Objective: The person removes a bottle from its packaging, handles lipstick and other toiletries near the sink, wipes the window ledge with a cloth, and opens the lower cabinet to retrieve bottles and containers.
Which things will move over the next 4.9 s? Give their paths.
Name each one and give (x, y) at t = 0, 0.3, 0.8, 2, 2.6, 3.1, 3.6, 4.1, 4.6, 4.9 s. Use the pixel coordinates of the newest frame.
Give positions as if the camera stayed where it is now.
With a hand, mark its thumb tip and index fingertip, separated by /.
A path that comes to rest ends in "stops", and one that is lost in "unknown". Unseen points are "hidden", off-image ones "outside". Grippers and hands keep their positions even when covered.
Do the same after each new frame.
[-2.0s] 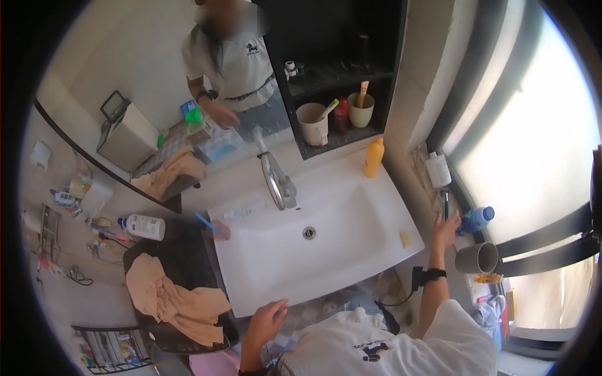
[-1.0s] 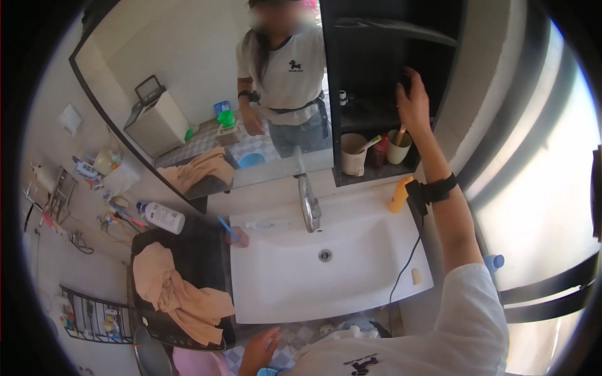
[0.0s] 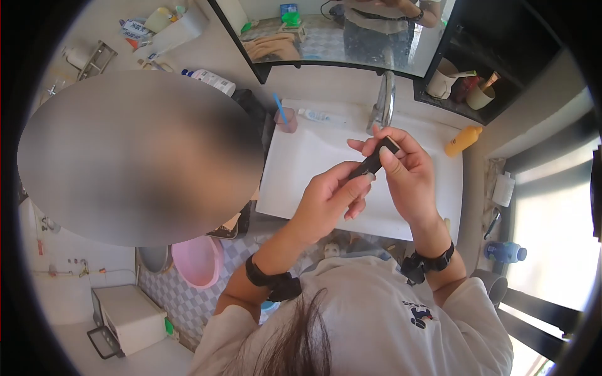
black lipstick case: (375, 159) (381, 161) (373, 172) (387, 194) (423, 180) (435, 187) (420, 194) (388, 203) (363, 225) (360, 225)
gold inner lipstick tube: hidden hidden hidden (353, 221) (355, 216) (326, 227) (330, 223) (348, 233) hidden hidden
left hand: (366, 178)/(370, 176) (369, 190)/(361, 167) (357, 203)/(338, 160) (368, 223)/(368, 194) (353, 230)/(356, 215) (330, 229)/(339, 213) (325, 230)/(332, 207) (349, 247)/(354, 221) (364, 264)/(331, 240) (366, 268)/(327, 246)
right hand: (384, 149)/(377, 133) (394, 145)/(381, 128) (370, 173)/(378, 142) (394, 202)/(419, 190) (439, 186)/(452, 165) (450, 187)/(455, 164) (436, 195)/(435, 170) (408, 207)/(407, 181) (377, 219)/(370, 199) (374, 220)/(365, 201)

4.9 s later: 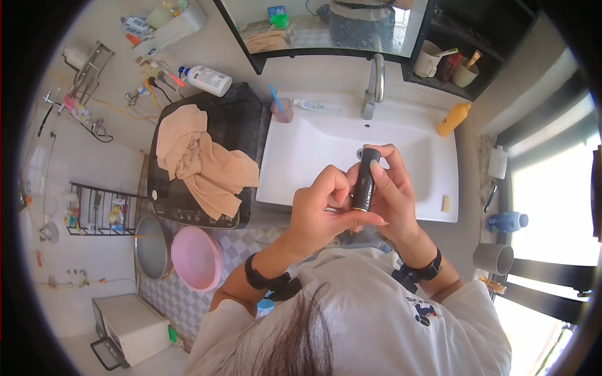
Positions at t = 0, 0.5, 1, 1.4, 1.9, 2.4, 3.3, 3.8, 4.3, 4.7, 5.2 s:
black lipstick case: (365, 179) (378, 166) (394, 143) (366, 144) (332, 149) (342, 154) (332, 163) (324, 166) (330, 171) (326, 165) (327, 172)
bunch of small white and metal fittings: hidden hidden (441, 5) (441, 5) (436, 7) (437, 11) (439, 11) (439, 10) (447, 45) (451, 83) (450, 143)
left hand: (377, 214)/(336, 196) (377, 200)/(362, 176) (383, 185)/(374, 131) (373, 158)/(367, 130) (341, 160)/(339, 150) (351, 164)/(348, 154) (341, 171)/(339, 162) (335, 176)/(333, 168) (338, 181)/(336, 173) (334, 175)/(333, 167) (347, 174)/(341, 179)
right hand: (379, 163)/(369, 148) (389, 144)/(374, 123) (399, 136)/(390, 114) (446, 68)/(445, 54) (435, 11)/outside (434, 13)/(432, 1) (436, 12)/(438, 6) (436, 11)/(437, 6) (441, 16)/(440, 10) (442, 6)/(444, 4) (457, 132)/(449, 134)

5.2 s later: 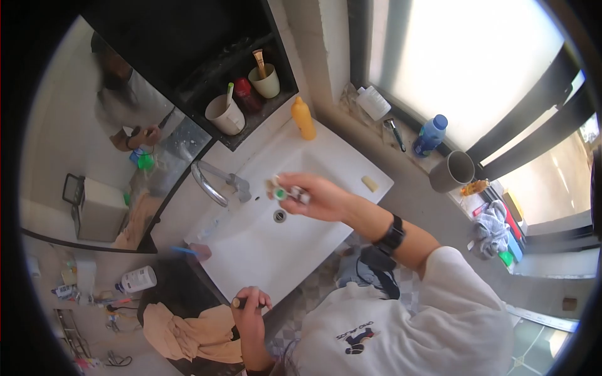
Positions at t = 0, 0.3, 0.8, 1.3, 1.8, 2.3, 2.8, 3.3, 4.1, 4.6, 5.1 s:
black lipstick case: (242, 303) (280, 292) (365, 301) (450, 282) (432, 268) (391, 300) (356, 322) (360, 320) (405, 306) (435, 298) (426, 293)
bunch of small white and metal fittings: (286, 192) (362, 247) (411, 296) (485, 276) (487, 250) (468, 255) (459, 275) hidden hidden (463, 295) (461, 308)
slim pink-red cosmetic tube: hidden (479, 209) (479, 209) (479, 209) (479, 209) (479, 209) (479, 209) (479, 209) (470, 242) (446, 282) (449, 280)
left hand: (256, 288)/(256, 296) (300, 281)/(299, 290) (385, 287)/(392, 274) (459, 271)/(468, 258) (445, 258)/(443, 255) (404, 289)/(404, 287) (371, 311)/(371, 307) (375, 311)/(376, 307) (425, 297)/(421, 277) (449, 290)/(445, 288) (441, 293)/(439, 275)
right hand: (282, 175)/(277, 186) (364, 228)/(352, 234) (399, 284)/(389, 286) (476, 260)/(458, 259) (474, 233)/(467, 241) (458, 229)/(439, 237) (444, 248)/(449, 261) (488, 201)/(484, 193) (473, 237)/(472, 243) (444, 290)/(445, 286) (456, 274)/(465, 294)

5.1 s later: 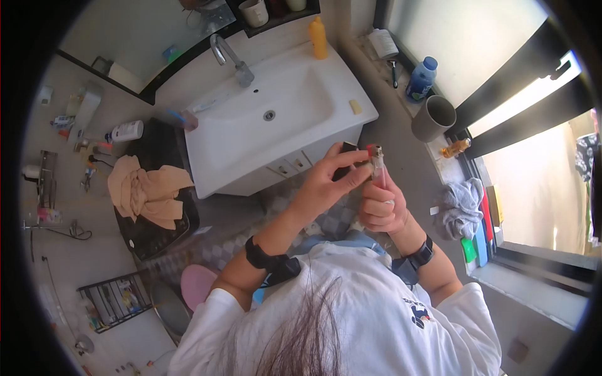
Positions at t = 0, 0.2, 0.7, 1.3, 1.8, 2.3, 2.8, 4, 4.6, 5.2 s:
black lipstick case: (344, 161) (333, 154) (346, 185) (347, 185) (343, 188) (351, 191) hidden (413, 156) (320, 193) (317, 219)
bunch of small white and metal fittings: (378, 192) (374, 196) (377, 177) hidden hidden hidden hidden (428, 172) (363, 188) (346, 207)
slim pink-red cosmetic tube: (377, 164) (354, 160) (367, 162) (358, 160) (355, 162) (359, 169) (381, 170) (415, 175) (314, 212) (314, 222)
left hand: (361, 168)/(367, 152) (360, 159)/(363, 155) (342, 142)/(366, 155) (351, 151)/(358, 156) (349, 152)/(355, 162) (356, 159)/(359, 165) (374, 162)/(384, 171) (422, 182)/(430, 162) (327, 189)/(327, 172) (324, 206)/(320, 210)
right hand: (386, 161)/(394, 197) (374, 167)/(349, 176) (359, 172)/(371, 171) (350, 167)/(356, 163) (349, 168)/(356, 167) (355, 177)/(365, 175) (373, 190)/(373, 179) (442, 144)/(416, 134) (374, 172)/(354, 170) (352, 196)/(341, 198)

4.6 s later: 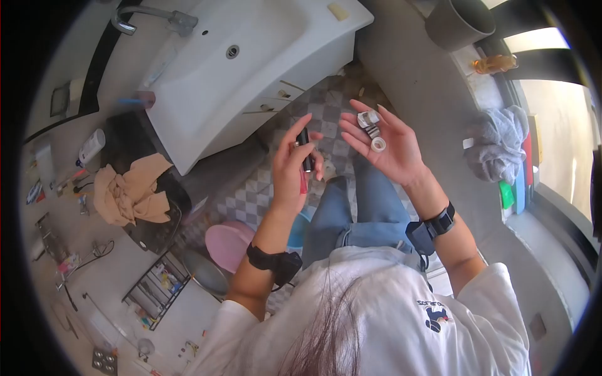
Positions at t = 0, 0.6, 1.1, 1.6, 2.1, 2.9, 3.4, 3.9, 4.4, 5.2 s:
black lipstick case: (305, 150) (321, 157) (338, 124) hidden hidden hidden hidden hidden hidden hidden
bunch of small white and metal fittings: (371, 129) (353, 141) (374, 126) (377, 121) (374, 117) (341, 124) (331, 127) (315, 122) (274, 115) hidden
slim pink-red cosmetic tube: (303, 180) (318, 162) (336, 122) hidden hidden (278, 127) (268, 110) (277, 178) hidden hidden
white cabinet door with gold stripe: (237, 130) (237, 130) (237, 130) (237, 130) (237, 130) (237, 130) (236, 122) (248, 158) (234, 180) (234, 181)
left hand: (314, 144)/(310, 115) (326, 140)/(322, 145) (341, 125)/(341, 122) (349, 122)/(347, 121) (345, 121)/(344, 120) (283, 115)/(276, 114) (270, 104)/(265, 107) (282, 169)/(277, 167) (259, 204)/(254, 204) (255, 207)/(249, 207)
right hand: (384, 103)/(351, 103) (358, 126)/(344, 130) (380, 118)/(375, 121) (381, 114)/(376, 110) (376, 109)/(372, 108) (333, 114)/(331, 116) (325, 120)/(323, 123) (309, 115)/(307, 119) (268, 110)/(267, 112) (224, 77)/(223, 74)

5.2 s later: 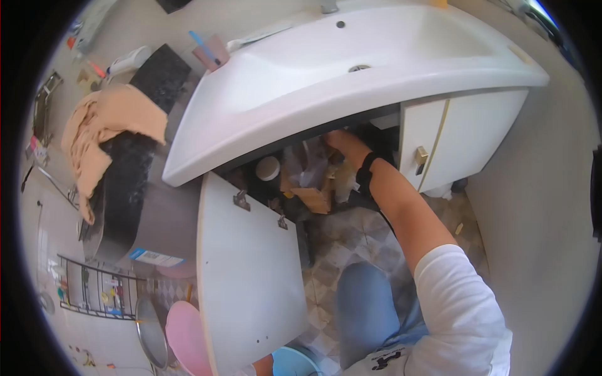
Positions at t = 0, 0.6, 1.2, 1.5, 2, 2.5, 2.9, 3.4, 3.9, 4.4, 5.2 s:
slim pink-red cosmetic tube: hidden hidden (382, 184) (360, 213) hidden hidden hidden hidden hidden hidden hidden
white cabinet door with gold stripe: (249, 273) (270, 281) (327, 163) (318, 164) (318, 164) (318, 164) hidden hidden hidden hidden hidden
left hand: (260, 330)/(250, 324) (304, 329)/(295, 321) (392, 180)/(382, 185) (394, 195)/(376, 202) (93, 360)/(162, 372) unknown
right hand: (329, 107)/(327, 105) (395, 239)/(386, 239) (498, 217)/(486, 219) (548, 286)/(533, 278) unknown

